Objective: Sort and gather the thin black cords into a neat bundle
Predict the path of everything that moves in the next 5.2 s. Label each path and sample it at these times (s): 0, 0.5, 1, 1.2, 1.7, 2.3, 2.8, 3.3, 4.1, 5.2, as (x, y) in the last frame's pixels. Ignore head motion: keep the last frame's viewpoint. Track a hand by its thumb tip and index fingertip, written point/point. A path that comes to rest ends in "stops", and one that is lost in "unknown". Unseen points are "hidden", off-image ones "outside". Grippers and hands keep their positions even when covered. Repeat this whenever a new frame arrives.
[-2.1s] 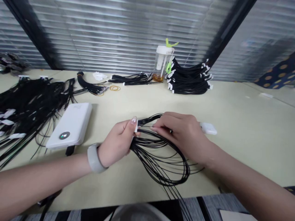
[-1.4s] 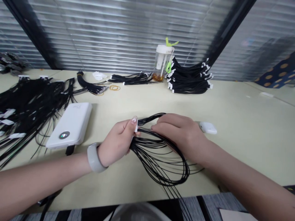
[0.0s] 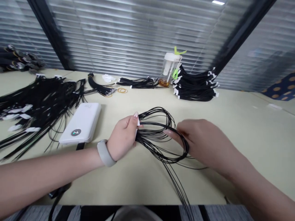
black cord bundle with white connectors: (159, 136) (159, 135) (161, 139) (161, 141) (161, 151) (160, 153) (160, 154) (159, 154) (159, 156) (161, 135)
left hand: (140, 113)/(139, 129) (144, 116)/(141, 132) (145, 116)/(142, 131) (145, 117)/(142, 133) (147, 124)/(143, 138) (149, 125)/(144, 140) (148, 126)/(143, 140) (148, 125)/(142, 140) (150, 125)/(146, 140) (142, 118)/(140, 131)
right hand: (167, 134)/(185, 140) (153, 142)/(159, 153) (183, 123)/(179, 123) (218, 100)/(211, 90) (161, 129)/(165, 138) (163, 131)/(166, 139) (163, 134)/(166, 141) (162, 132)/(166, 141) (155, 133)/(155, 140) (156, 146)/(164, 157)

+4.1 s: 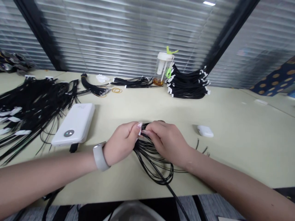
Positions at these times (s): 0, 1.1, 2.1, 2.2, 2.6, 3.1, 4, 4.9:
black cord bundle with white connectors: (152, 152) (154, 132) (155, 140) (156, 142) (154, 142) (154, 142) (151, 132) (154, 135)
left hand: (143, 123)/(140, 138) (135, 116)/(134, 129) (137, 115)/(136, 131) (136, 117)/(136, 132) (134, 115)/(133, 132) (134, 116)/(133, 133) (134, 112)/(134, 126) (138, 117)/(137, 132)
right hand: (148, 131)/(149, 138) (149, 143)/(157, 153) (178, 112)/(174, 96) (165, 121)/(158, 108) (158, 128)/(157, 133) (159, 129)/(156, 132) (157, 136)/(178, 146) (141, 145)/(145, 150)

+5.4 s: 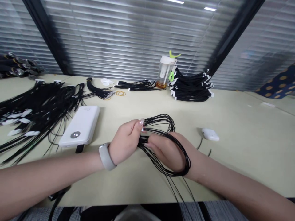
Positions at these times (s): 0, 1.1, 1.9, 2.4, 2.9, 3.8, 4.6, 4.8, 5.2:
black cord bundle with white connectors: (159, 138) (159, 150) (160, 152) (157, 153) (158, 143) (157, 138) (156, 138) (157, 136) (159, 144)
left hand: (144, 120)/(141, 135) (143, 122)/(143, 137) (145, 124)/(140, 140) (145, 124)/(142, 139) (143, 119)/(141, 134) (141, 116)/(140, 131) (140, 116)/(140, 130) (140, 115)/(139, 130) (143, 118)/(141, 134)
right hand: (150, 143)/(154, 152) (160, 129)/(161, 136) (158, 129)/(165, 141) (154, 132)/(158, 143) (160, 129)/(162, 130) (168, 150)/(180, 163) (171, 142)/(176, 151) (184, 124)/(180, 123) (182, 118)/(178, 95)

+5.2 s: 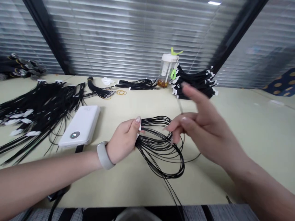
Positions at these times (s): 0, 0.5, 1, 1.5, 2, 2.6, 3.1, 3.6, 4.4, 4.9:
black cord bundle with white connectors: (159, 145) (160, 151) (160, 150) (160, 151) (159, 151) (158, 157) (158, 150) (156, 138) (159, 141) (162, 144)
left hand: (143, 118)/(141, 134) (145, 119)/(143, 137) (145, 120)/(142, 138) (145, 120)/(144, 139) (145, 120)/(144, 139) (146, 125)/(143, 142) (145, 120)/(142, 137) (141, 118)/(141, 133) (144, 120)/(141, 136) (146, 120)/(143, 136)
right hand: (183, 118)/(180, 94) (162, 127)/(167, 135) (163, 132)/(164, 137) (162, 130)/(165, 137) (163, 130)/(165, 136) (155, 136)/(152, 140) (160, 137)/(163, 129) (149, 151)/(158, 158) (155, 150)/(159, 157) (218, 92)/(210, 86)

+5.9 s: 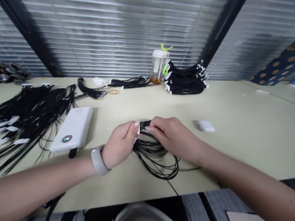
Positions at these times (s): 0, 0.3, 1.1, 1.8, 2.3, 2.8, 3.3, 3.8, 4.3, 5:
black cord bundle with white connectors: (153, 149) (154, 151) (155, 146) (151, 131) (151, 131) (155, 143) (155, 145) (155, 151) (154, 154) (150, 132)
left hand: (140, 123)/(137, 138) (141, 124)/(136, 139) (139, 121)/(137, 136) (132, 112)/(135, 128) (133, 113)/(135, 128) (138, 117)/(137, 134) (138, 118)/(137, 136) (140, 123)/(138, 140) (142, 123)/(139, 140) (132, 112)/(133, 127)
right hand: (150, 127)/(154, 134) (147, 129)/(152, 136) (154, 128)/(156, 131) (168, 143)/(173, 154) (178, 112)/(170, 91) (158, 124)/(160, 131) (159, 125)/(155, 131) (152, 134)/(151, 139) (151, 134)/(149, 141) (161, 123)/(158, 119)

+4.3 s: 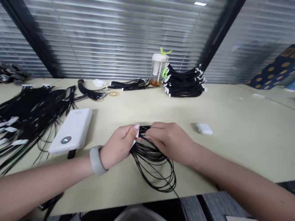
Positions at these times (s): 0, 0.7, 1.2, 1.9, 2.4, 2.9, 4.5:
black cord bundle with white connectors: (153, 156) (149, 134) (146, 125) (150, 140) (153, 145) (153, 146) (164, 124)
left hand: (142, 125)/(138, 141) (131, 114)/(133, 129) (125, 113)/(129, 123) (134, 117)/(135, 132) (135, 122)/(135, 136) (135, 123)/(136, 137) (138, 138)/(131, 154)
right hand: (150, 136)/(148, 143) (160, 125)/(157, 121) (160, 156)/(167, 159) (162, 120)/(157, 121) (156, 127)/(162, 136) (155, 130)/(159, 139) unknown

